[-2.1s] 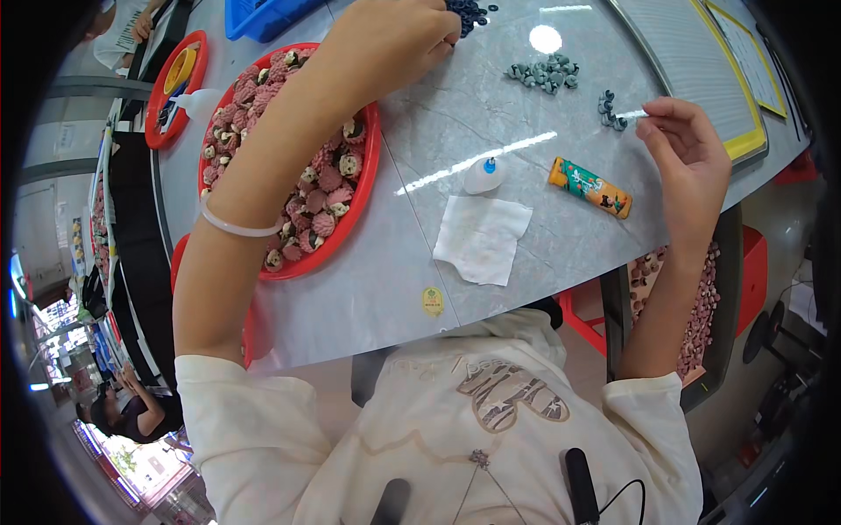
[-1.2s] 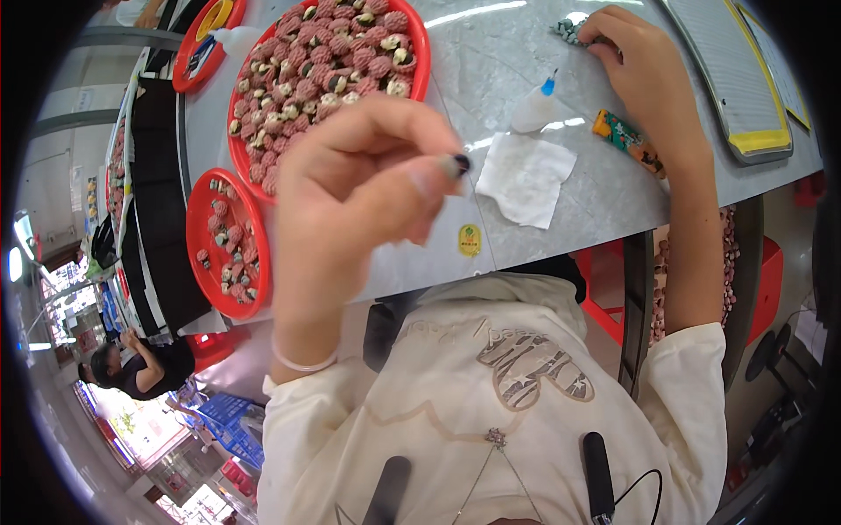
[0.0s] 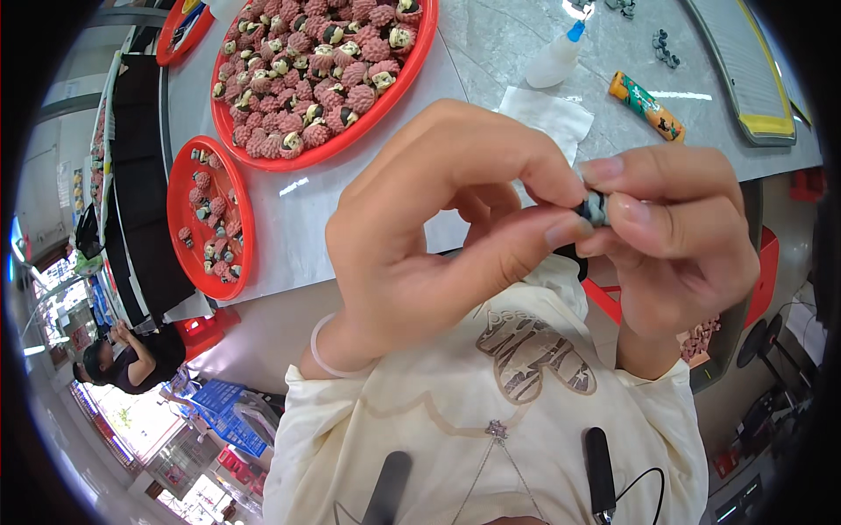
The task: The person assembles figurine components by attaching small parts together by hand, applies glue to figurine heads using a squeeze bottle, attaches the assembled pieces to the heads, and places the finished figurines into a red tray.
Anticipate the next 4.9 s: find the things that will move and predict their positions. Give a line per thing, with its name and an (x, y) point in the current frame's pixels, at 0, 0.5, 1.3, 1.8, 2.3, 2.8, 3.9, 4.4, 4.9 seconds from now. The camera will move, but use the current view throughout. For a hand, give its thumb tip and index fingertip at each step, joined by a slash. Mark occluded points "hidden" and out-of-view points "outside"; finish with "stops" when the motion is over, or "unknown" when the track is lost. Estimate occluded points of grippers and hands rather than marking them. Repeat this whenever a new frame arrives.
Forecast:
small dark blue ring: (582, 209) (648, 155) (678, 70) hidden hidden hidden hidden hidden hidden
small grey-green figurine body: (597, 209) (647, 151) (679, 72) hidden hidden hidden hidden hidden hidden
small dark blue ring: hidden hidden hidden hidden (476, 53) (579, 175) (611, 159) (618, 144) (612, 166)
left hand: (570, 242)/(542, 173) (580, 186)/(571, 105) outside outside (457, 36)/(438, 29) (543, 183)/(538, 152) (576, 169)/(568, 131) (593, 133)/(587, 123) (605, 180)/(593, 121)
right hand: (592, 225)/(620, 214) (680, 179)/(666, 132) (696, 86)/(696, 68) (632, 14)/(627, 7) (698, 53)/(689, 23) (634, 196)/(636, 150) (629, 199)/(655, 147) (620, 182)/(648, 174) (602, 201)/(642, 170)

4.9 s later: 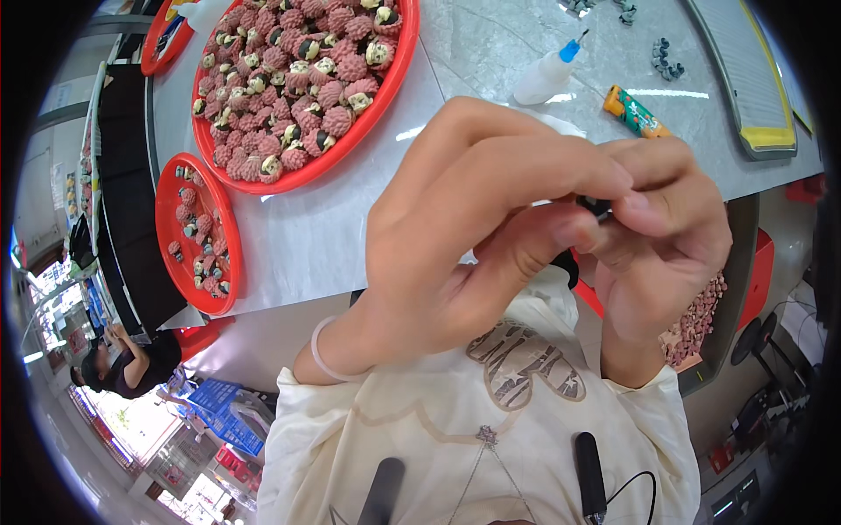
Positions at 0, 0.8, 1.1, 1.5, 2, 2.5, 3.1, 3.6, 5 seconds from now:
small dark blue ring: (593, 206) (704, 104) (679, 81) (676, 78) hidden hidden hidden hidden hidden
small grey-green figurine body: (601, 209) (705, 107) (681, 84) (676, 81) hidden hidden hidden hidden hidden
small dark blue ring: hidden hidden hidden hidden hidden (477, 138) (548, 233) (555, 229) (676, 75)
small grey-green figurine body: hidden hidden hidden hidden hidden (748, 148) (556, 276) (556, 268) (674, 79)
left hand: (584, 221)/(574, 159) (385, 77)/(377, 27) outside outside outside (467, 115)/(439, 89) (485, 269)/(483, 248) (529, 332)/(497, 222) outside
right hand: (580, 240)/(625, 211) (707, 120)/(710, 92) (689, 97)/(692, 74) (704, 88)/(707, 71) (631, 26)/(625, 13) (764, 183)/(737, 118) (566, 308)/(572, 208) (551, 323)/(584, 244) (693, 90)/(694, 70)

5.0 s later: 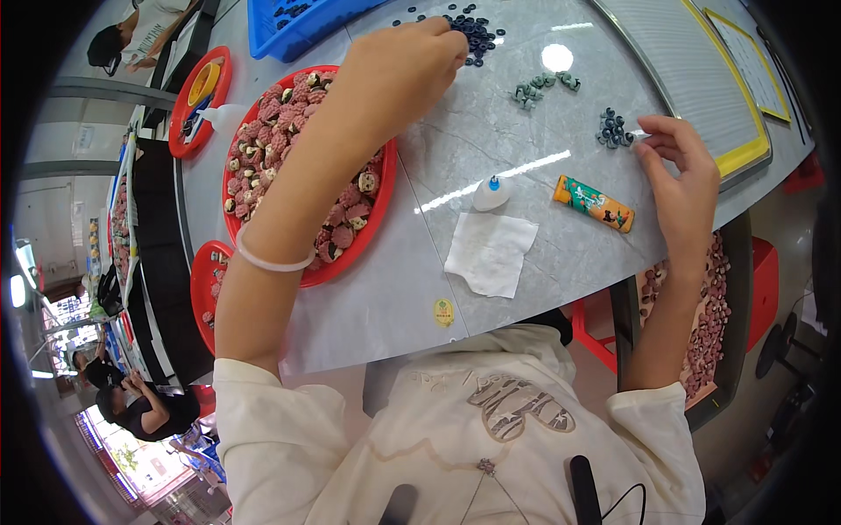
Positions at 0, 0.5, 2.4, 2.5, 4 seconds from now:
small grey-green figurine body: hidden (576, 82) (498, 334) (499, 333) hidden
left hand: (454, 60)/(455, 56) (468, 73)/(465, 57) (485, 363)/(453, 332) (487, 364)/(457, 334) (478, 59)/(467, 58)
right hand: (646, 146)/(645, 126) (596, 81)/(589, 67) (496, 356)/(518, 324) (502, 356)/(522, 322) (592, 76)/(586, 64)

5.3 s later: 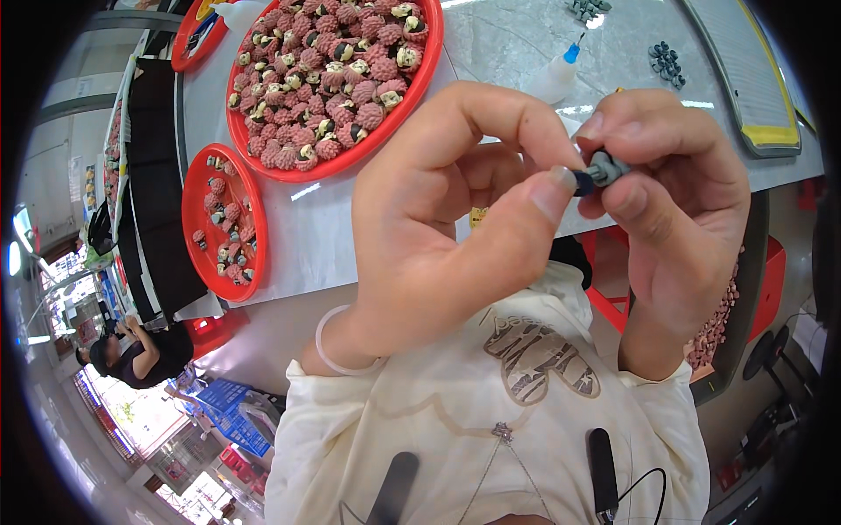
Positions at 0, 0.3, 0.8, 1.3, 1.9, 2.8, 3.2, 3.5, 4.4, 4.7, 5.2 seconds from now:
small dark blue ring: (582, 184) (581, 189) (577, 192) (583, 188) (575, 181) (722, 111) (688, 86) (687, 89) hidden hidden hidden
small grey-green figurine body: (606, 169) (594, 184) (589, 187) (591, 176) (584, 172) (721, 115) (687, 88) (685, 92) hidden hidden hidden
small dark blue ring: hidden hidden hidden hidden hidden hidden hidden hidden (456, 50) (463, 140) (489, 177)
small grey-green figurine body: hidden hidden hidden hidden hidden hidden hidden hidden hidden (706, 118) (518, 181)
left hand: (559, 182)/(549, 143) (562, 197)/(541, 146) (544, 193)/(536, 150) (564, 192)/(545, 163) (560, 190)/(543, 147) (463, 56)/(465, 17) outside outside (442, 47)/(449, 40) (444, 137)/(455, 110) (482, 193)/(475, 140)
right hand: (632, 202)/(623, 140) (618, 210)/(610, 152) (617, 201)/(600, 153) (613, 188)/(591, 152) (613, 186)/(584, 151) (724, 126)/(722, 91) (699, 103)/(699, 84) (714, 89)/(712, 75) (650, 16)/(639, 0) (702, 126)/(684, 72) (531, 204)/(552, 147)

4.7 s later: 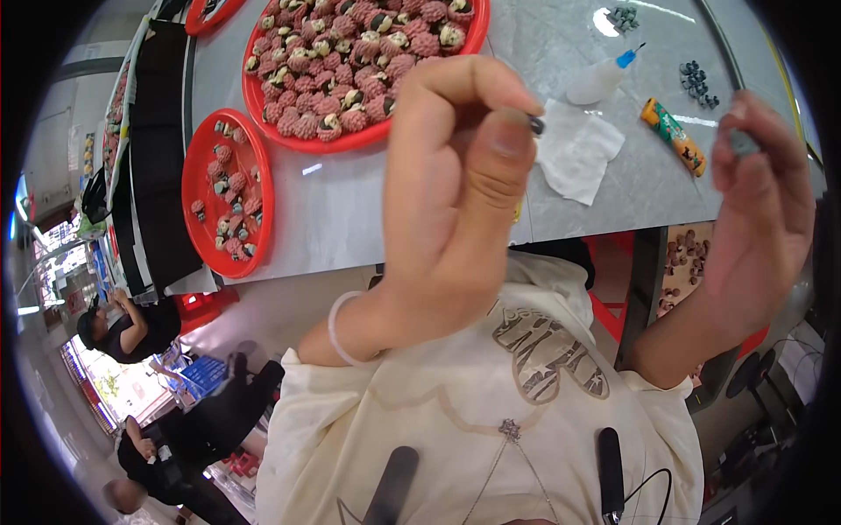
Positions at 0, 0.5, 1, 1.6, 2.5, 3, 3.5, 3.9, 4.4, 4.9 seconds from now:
small dark blue ring: (536, 126) (573, 166) (610, 165) (615, 180) (733, 118) (724, 121) (713, 112) hidden hidden hidden
small grey-green figurine body: (741, 143) (593, 175) (622, 179) (628, 183) (734, 121) (724, 124) (712, 114) hidden hidden hidden
small dark blue ring: hidden hidden hidden hidden hidden hidden hidden hidden (504, 155) (580, 234)
left hand: (515, 120)/(524, 95) (557, 181)/(549, 128) (583, 148)/(587, 136) (609, 196)/(574, 126) outside outside outside outside (497, 135)/(492, 111) (580, 236)/(551, 186)
right hand: (733, 149)/(722, 98) (589, 199)/(622, 148) (616, 203)/(645, 195) (615, 217)/(644, 199) (735, 131)/(736, 112) (723, 132)/(728, 120) (734, 120)/(739, 106) (652, 40)/(642, 26) (707, 40)/(693, 18) (629, 250)/(625, 187)

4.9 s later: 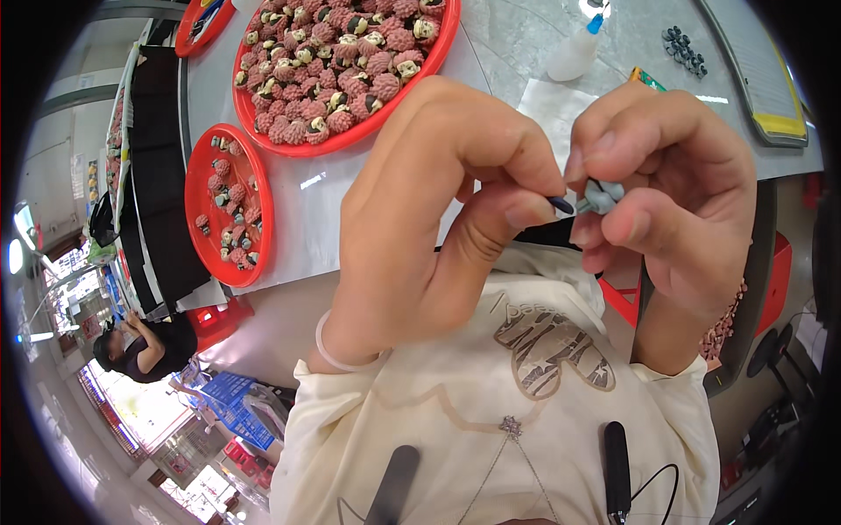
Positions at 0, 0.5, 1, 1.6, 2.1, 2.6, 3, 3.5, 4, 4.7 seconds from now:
small dark blue ring: (561, 205) (554, 211) (551, 207) (548, 200) (727, 93) (709, 75) hidden hidden hidden hidden
small grey-green figurine body: (601, 197) (566, 200) (559, 200) (559, 186) (723, 98) (709, 77) hidden hidden hidden hidden
left hand: (560, 206)/(526, 158) (545, 199)/(523, 176) (518, 194)/(510, 200) (559, 225)/(520, 177) (500, 155)/(502, 113) (496, 126)/(510, 94) outside outside outside outside
right hand: (618, 217)/(609, 153) (587, 208)/(585, 161) (582, 209)/(575, 174) (585, 189)/(581, 171) (741, 119)/(725, 81) (714, 89)/(716, 74) (714, 58)/(712, 38) (614, 19)/(608, 7) (624, 22)/(616, 5) (634, 18)/(622, 1)

